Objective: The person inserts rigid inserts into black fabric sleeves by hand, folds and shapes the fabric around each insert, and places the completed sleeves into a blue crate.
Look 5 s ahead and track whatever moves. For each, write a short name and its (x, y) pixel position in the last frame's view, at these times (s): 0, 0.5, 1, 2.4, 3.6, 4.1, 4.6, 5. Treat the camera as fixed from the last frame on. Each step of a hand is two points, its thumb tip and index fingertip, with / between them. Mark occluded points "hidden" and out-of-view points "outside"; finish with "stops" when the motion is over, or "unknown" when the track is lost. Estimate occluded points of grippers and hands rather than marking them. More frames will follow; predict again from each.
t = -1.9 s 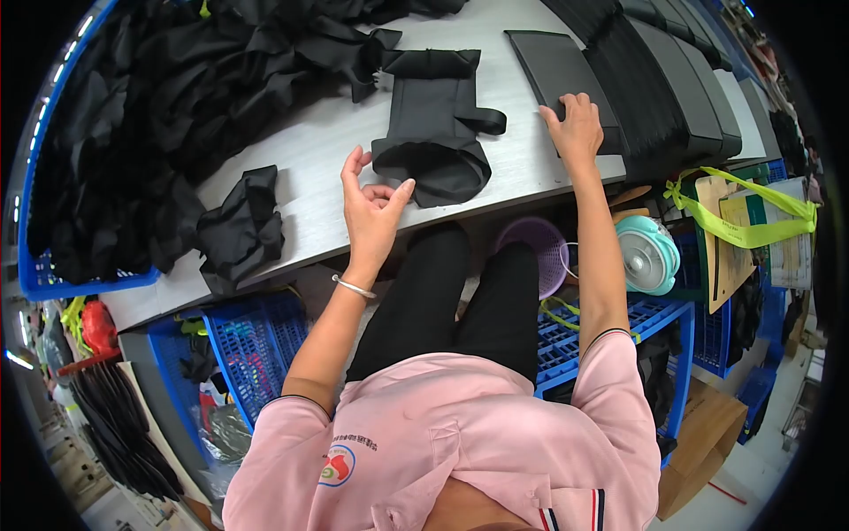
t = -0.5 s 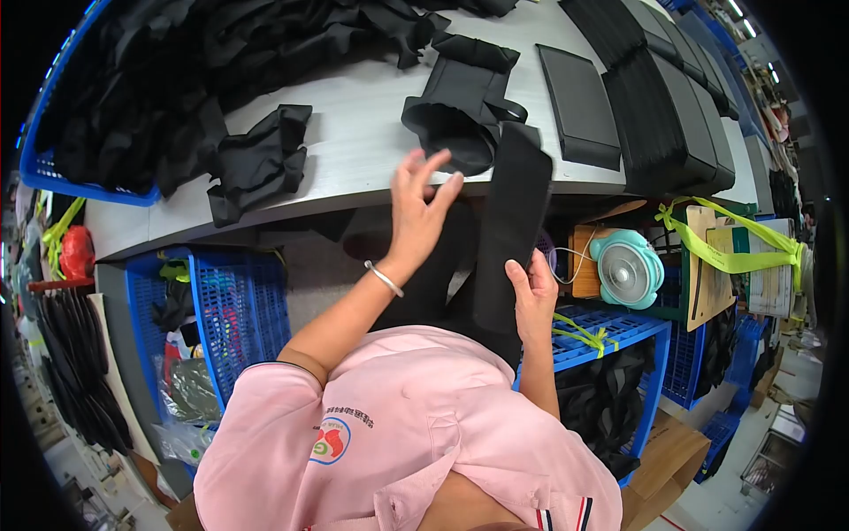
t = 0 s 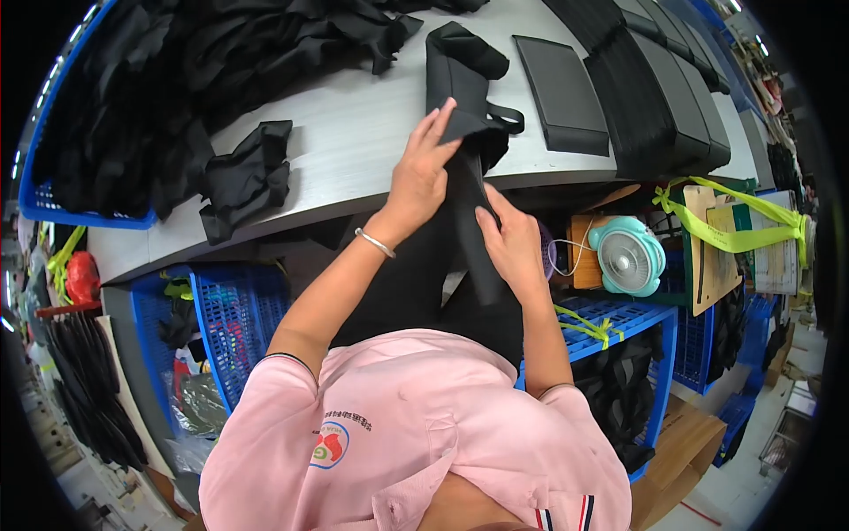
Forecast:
black fabric sleeve: (460, 93) (464, 142) (505, 148) (486, 134) (435, 192) (624, 311) (622, 465) (618, 469)
black rigid insert sheet: (474, 219) (480, 227) (488, 236) hidden hidden hidden hidden hidden
left hand: (436, 166)/(460, 144) (469, 253)/(501, 249) (456, 226)/(469, 172) (433, 212)/(446, 193) (421, 204)/(445, 208) (528, 288)/(529, 271) (506, 289)/(504, 281) (508, 294)/(505, 289)
right hand: (481, 212)/(486, 187) (483, 199)/(479, 189) (516, 183)/(503, 169) (445, 195)/(446, 176) (489, 280)/(511, 257) (604, 363)/(604, 362) (598, 479)/(598, 469) (587, 488)/(591, 489)

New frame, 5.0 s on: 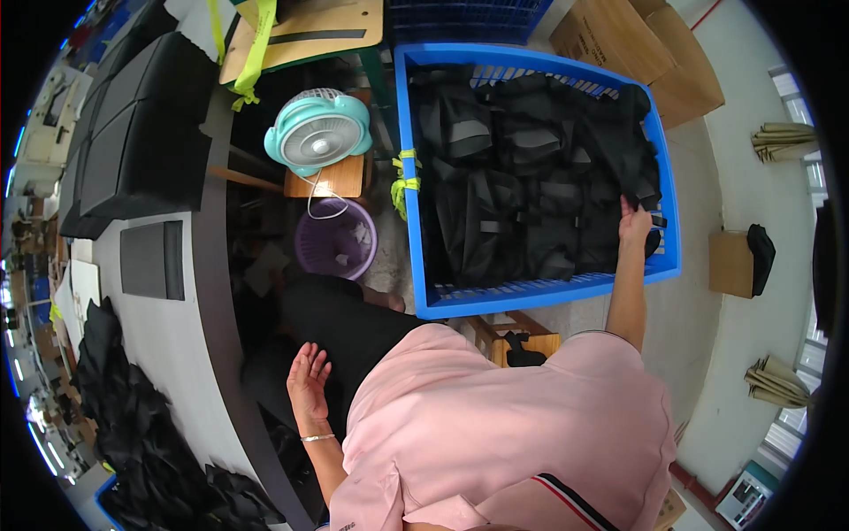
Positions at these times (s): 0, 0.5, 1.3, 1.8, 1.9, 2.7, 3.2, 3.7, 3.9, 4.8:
black fabric sleeve: (241, 495) (241, 495) (241, 495) (241, 495) (241, 495) (199, 423) (201, 405) (229, 407) (233, 409) (215, 393)
left hand: (302, 355)/(307, 345) (309, 349)/(313, 340) (286, 365)/(290, 354) (229, 495)/(223, 503) (234, 493)/(230, 504) (224, 448)/(209, 448) (218, 437)/(214, 435) (263, 430)/(265, 429) (264, 437)/(254, 436) (238, 441)/(211, 444)
right hand: (637, 196)/(641, 189) (614, 177)/(614, 176) (572, 157)/(585, 144) (347, 245)/(322, 236) (310, 292)/(287, 289) (216, 427)/(220, 427) (238, 409)/(227, 409) (225, 395)/(221, 389) (226, 398)/(221, 394) (191, 422)/(185, 418)

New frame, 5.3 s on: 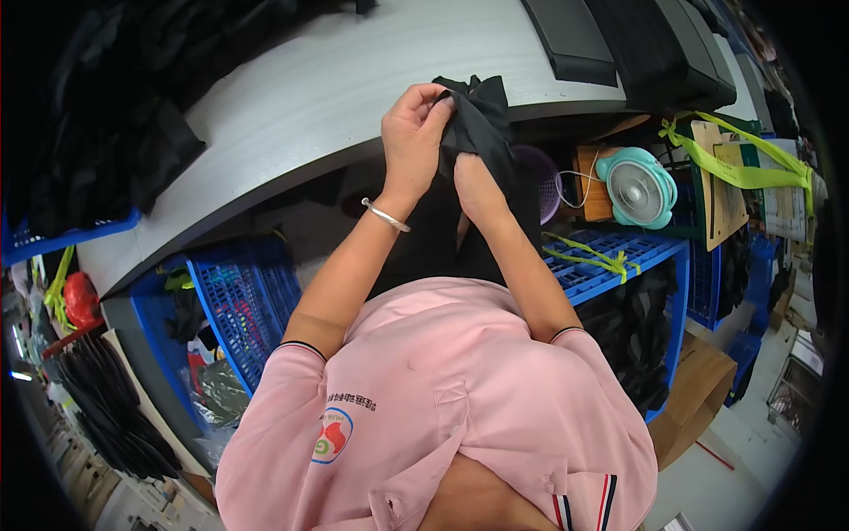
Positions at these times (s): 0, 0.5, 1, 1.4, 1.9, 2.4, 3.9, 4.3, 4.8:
black fabric sleeve: (478, 130) (430, 144) (467, 206) (494, 230) (462, 178) (407, 167) (409, 151) (397, 109) (435, 45)
left hand: (447, 100)/(453, 93) (418, 72)/(417, 73) (436, 143)/(460, 151) (481, 216)/(492, 198) (472, 197)/(470, 147) (401, 144)/(412, 111) (378, 160)/(411, 139) (344, 126)/(368, 115) (354, 62)/(360, 56)
right hand: (457, 123)/(444, 105) (485, 189)/(518, 157) (506, 139)/(503, 135) (405, 232)/(408, 221) (418, 245)/(412, 227) (403, 260)/(395, 246) (470, 149)/(478, 113) (501, 110)/(508, 104) (512, 74)/(501, 72)

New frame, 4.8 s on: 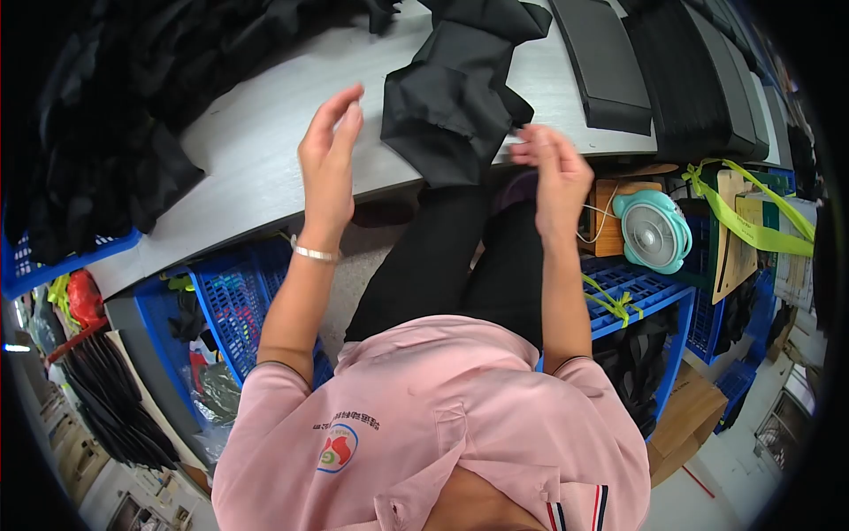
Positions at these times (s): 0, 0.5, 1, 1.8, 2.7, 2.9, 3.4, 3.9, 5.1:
black fabric sleeve: (458, 90) (498, 100) (469, 93) (454, 71) (456, 117) (456, 117) (456, 117) (488, 112) (556, 269)
black rigid insert sheet: (601, 64) (601, 64) (601, 64) (601, 64) (521, 172) (480, 206) (471, 233) (490, 229) (532, 254)
left hand: (361, 109)/(368, 97) (436, 100)/(457, 96) (440, 131)/(456, 111) (391, 115)/(383, 99) (495, 256)/(512, 173) (468, 295)/(519, 206) (479, 254)/(487, 232) (431, 158)/(459, 126) (490, 281)/(530, 247)
right hand: (542, 130)/(529, 123) (536, 141)/(515, 134) (505, 146)/(494, 135) (522, 142)/(539, 108) (546, 253)/(553, 250) (505, 318)/(506, 313) (492, 304)/(507, 264) (506, 254)/(512, 218) (573, 225)/(550, 199)

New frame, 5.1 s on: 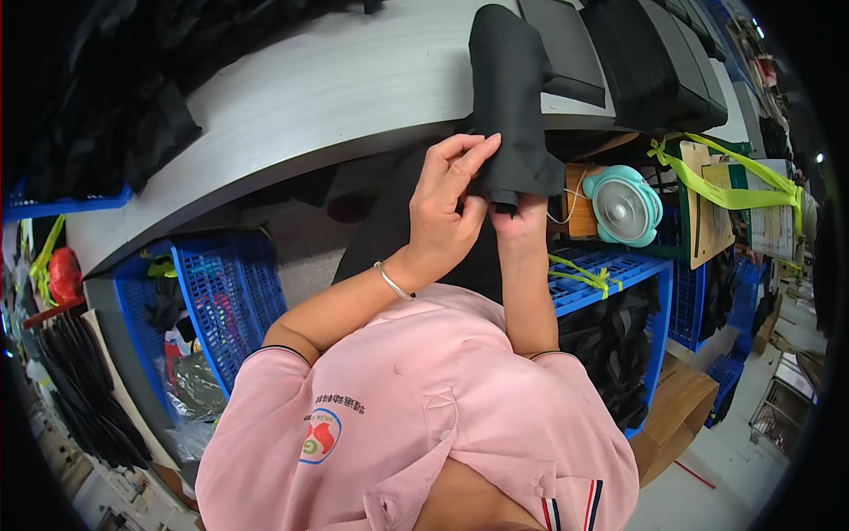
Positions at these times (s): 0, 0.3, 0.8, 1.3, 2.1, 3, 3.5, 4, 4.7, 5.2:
black fabric sleeve: (511, 106) (489, 103) (494, 82) (478, 59) (456, 63) (505, 108) (532, 170) (660, 381) hidden hidden
black fabric sleeve: hidden hidden hidden hidden hidden hidden hidden hidden outside (444, 53)
left hand: (464, 193)/(495, 139) (466, 199)/(487, 141) (442, 169)/(440, 121) (424, 158)/(438, 149) (441, 171)/(452, 171) (469, 95)/(482, 60) (477, 76)/(462, 43) (455, 86)/(445, 56) (395, 7)/outside (424, 115)/(434, 105)
right hand: (536, 147)/(513, 130) (521, 148)/(498, 133) (488, 126)/(487, 114) (442, 142)/(449, 121) (412, 134)/(430, 124) (445, 187)/(456, 160) (508, 199)/(511, 189) (632, 407)/(632, 397) (479, 105)/(481, 82) (475, 98)/(477, 81)

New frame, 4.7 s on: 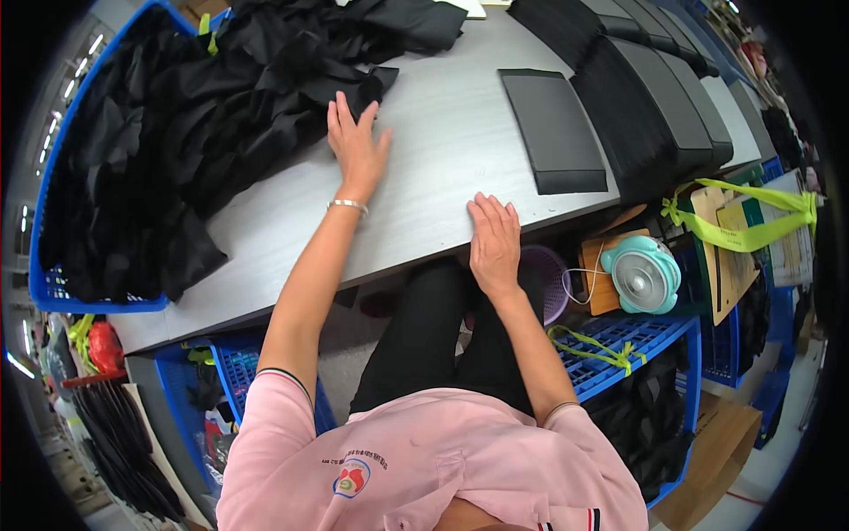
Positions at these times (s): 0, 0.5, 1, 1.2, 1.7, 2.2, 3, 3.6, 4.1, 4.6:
black fabric sleeve: (348, 96) (432, 187) (460, 162) (467, 176) (465, 201) (517, 304) (532, 309) (483, 285) (498, 312) (429, 290)
left hand: (384, 130)/(370, 106) (424, 249)/(431, 239) (451, 225)/(428, 196) (453, 233)/(416, 193) (498, 254)/(503, 242) (521, 387)/(527, 372) (471, 295)/(453, 262) (426, 207)/(434, 220) (466, 305)/(472, 298) (404, 193)/(409, 201)
right hand: (477, 227)/(475, 203) (470, 224)/(470, 207) (460, 232)/(472, 220) (465, 228)/(472, 239) (478, 257)/(481, 251) (519, 240)/(506, 214) (516, 269)/(511, 251) (433, 300)/(428, 273) (487, 299)/(485, 263) (419, 362)/(413, 339)

